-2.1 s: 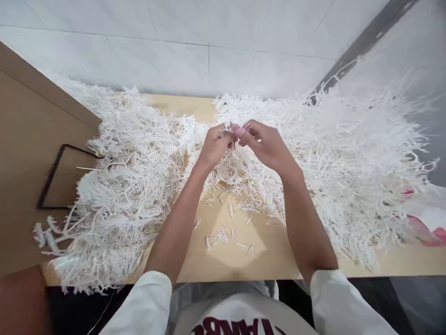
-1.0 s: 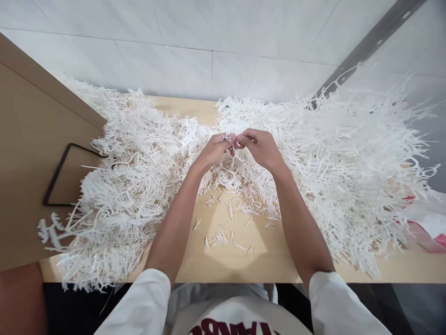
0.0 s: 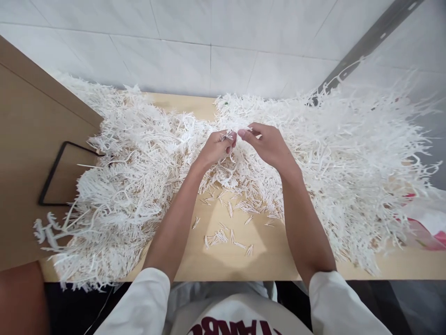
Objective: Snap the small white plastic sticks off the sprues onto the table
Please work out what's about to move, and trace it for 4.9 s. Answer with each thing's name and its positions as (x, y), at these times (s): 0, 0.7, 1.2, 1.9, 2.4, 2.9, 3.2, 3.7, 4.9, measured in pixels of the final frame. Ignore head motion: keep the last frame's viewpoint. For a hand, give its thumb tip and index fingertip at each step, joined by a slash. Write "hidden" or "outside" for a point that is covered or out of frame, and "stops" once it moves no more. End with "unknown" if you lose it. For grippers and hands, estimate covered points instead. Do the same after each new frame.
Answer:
white branched plastic sprue: (228, 137) (230, 137) (225, 134) (218, 135) (230, 140) (216, 133) (230, 142) (240, 147) (236, 139)
left hand: (237, 135)/(234, 148) (230, 125)/(228, 139) (235, 128)/(228, 145) (223, 131)/(223, 140) (238, 136)/(232, 150) (224, 126)/(221, 140) (241, 141)/(232, 154) (247, 150)/(244, 154) (242, 144)/(241, 136)
right hand: (241, 131)/(242, 140) (236, 152)/(239, 158) (240, 125)/(238, 129) (247, 181)/(253, 186) (239, 135)/(246, 148) (220, 204)/(230, 212) (239, 136)/(235, 129) (242, 139)/(248, 146) (245, 137)/(242, 138)

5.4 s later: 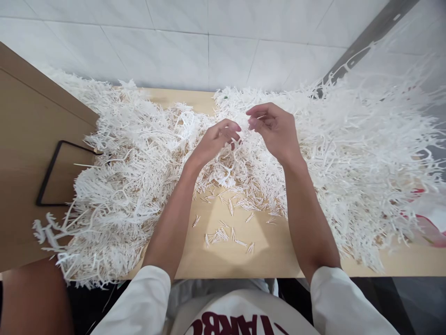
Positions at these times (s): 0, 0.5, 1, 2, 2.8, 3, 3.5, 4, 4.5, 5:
white branched plastic sprue: (237, 133) (238, 129) (238, 133) (245, 127) (236, 136) (236, 134) (227, 130) (233, 136) (235, 134) (234, 131)
left hand: (240, 125)/(241, 132) (241, 132)/(240, 132) (238, 132)/(236, 138) (240, 123)/(237, 129) (242, 133)/(237, 140) (242, 130)/(237, 139) (237, 128)/(236, 131) (237, 137)/(234, 141) (242, 126)/(235, 136) (242, 123)/(236, 136)
right hand: (250, 119)/(246, 114) (238, 129)/(238, 125) (238, 119)/(241, 131) (264, 97)/(255, 110) (245, 130)/(245, 136) (245, 127)/(247, 136) (245, 121)/(241, 122) (241, 132)/(243, 141) (248, 144)/(258, 152) (240, 132)/(240, 131)

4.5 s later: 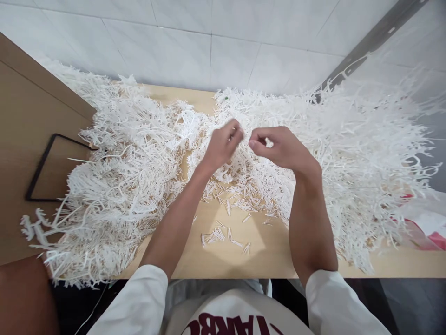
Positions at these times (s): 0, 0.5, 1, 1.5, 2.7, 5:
white branched plastic sprue: (235, 134) (234, 131) (233, 136) (201, 122) (197, 120) (274, 122)
left hand: (242, 127)/(235, 137) (242, 124)/(236, 136) (242, 123)/(234, 139) (203, 102)/(206, 120) (195, 91)/(208, 108) unknown
right hand: (248, 144)/(257, 153) (240, 132)/(239, 131) (242, 135)/(244, 146) (245, 130)/(238, 137) (243, 129)/(239, 112) (288, 102)/(265, 91)

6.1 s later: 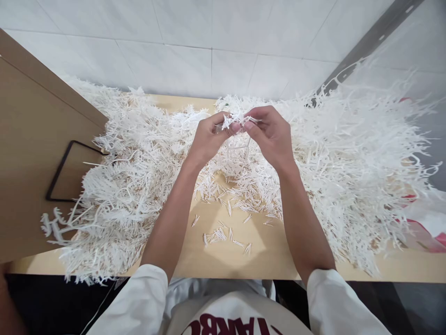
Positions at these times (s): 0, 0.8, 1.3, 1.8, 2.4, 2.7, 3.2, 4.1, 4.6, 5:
white branched plastic sprue: (236, 122) (211, 120) (225, 126) (219, 121) (205, 117) (226, 123) (231, 127) (229, 128) (210, 126) (230, 131)
left hand: (246, 123)/(237, 128) (220, 112)/(212, 124) (239, 120)/(226, 133) (226, 111)/(219, 125) (214, 107)/(210, 127) (236, 117)/(228, 134) (244, 119)/(225, 139) (241, 120)/(226, 140) (220, 109)/(217, 131) (241, 117)/(227, 138)
right hand: (248, 124)/(245, 119) (239, 134)/(236, 142) (232, 134)/(242, 149) (244, 126)/(241, 128) (226, 146)/(231, 154) (232, 132)/(235, 145) (240, 142)/(253, 152) (234, 135)/(243, 151) (230, 148)/(239, 160) (236, 135)/(241, 147)

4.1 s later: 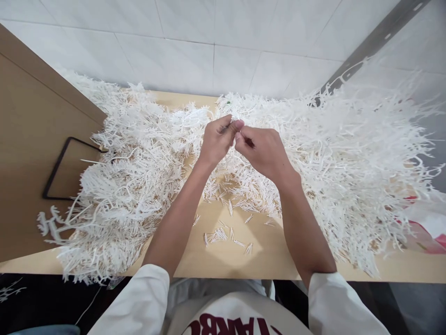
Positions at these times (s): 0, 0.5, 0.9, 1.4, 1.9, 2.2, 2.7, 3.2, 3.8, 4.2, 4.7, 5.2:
white branched plastic sprue: (232, 127) (212, 124) (233, 129) (210, 123) (227, 128) (239, 125) (242, 122) (239, 120) (222, 119) (211, 121) (229, 127) (233, 132)
left hand: (245, 118)/(229, 138) (223, 107)/(219, 129) (245, 115)/(230, 137) (218, 103)/(214, 126) (250, 132)/(237, 127) (251, 128)/(243, 134) (251, 126)/(247, 129) (248, 125)/(244, 127) (234, 115)/(228, 124) (226, 114)/(219, 126) (241, 125)/(231, 136) (246, 139)/(236, 142)
right hand: (238, 133)/(246, 150) (234, 147)/(243, 159) (239, 134)/(244, 146) (249, 167)/(245, 167) (249, 129)/(251, 129) (254, 122)/(251, 118) (249, 129)/(251, 118) (248, 127)/(247, 117) (254, 119)/(248, 120) (227, 147)/(238, 162) (236, 133)/(247, 150) (239, 135)/(240, 128)

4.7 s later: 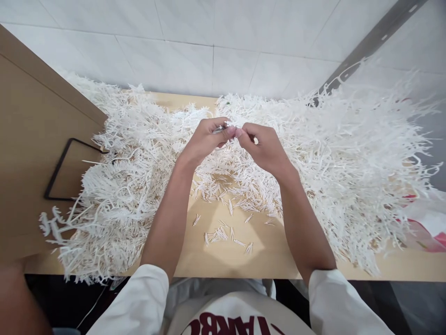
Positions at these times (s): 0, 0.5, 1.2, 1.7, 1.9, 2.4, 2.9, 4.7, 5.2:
white branched plastic sprue: (229, 128) (233, 132) (237, 135) (236, 137) (236, 141) (224, 134) (235, 144) (223, 130) (219, 128)
left hand: (241, 126)/(231, 137) (246, 139)/(235, 143) (237, 130)/(241, 137) (242, 134)/(244, 142) (240, 141)/(242, 143) (234, 132)/(231, 138) (228, 137)/(233, 146) (233, 129)/(232, 128) (231, 124)/(225, 125)
right hand: (236, 134)/(246, 150) (238, 136)/(240, 129) (241, 139)/(252, 149) (247, 129)/(250, 136) (247, 139)/(252, 147) (244, 135)/(241, 132) (242, 144)/(253, 154) unknown

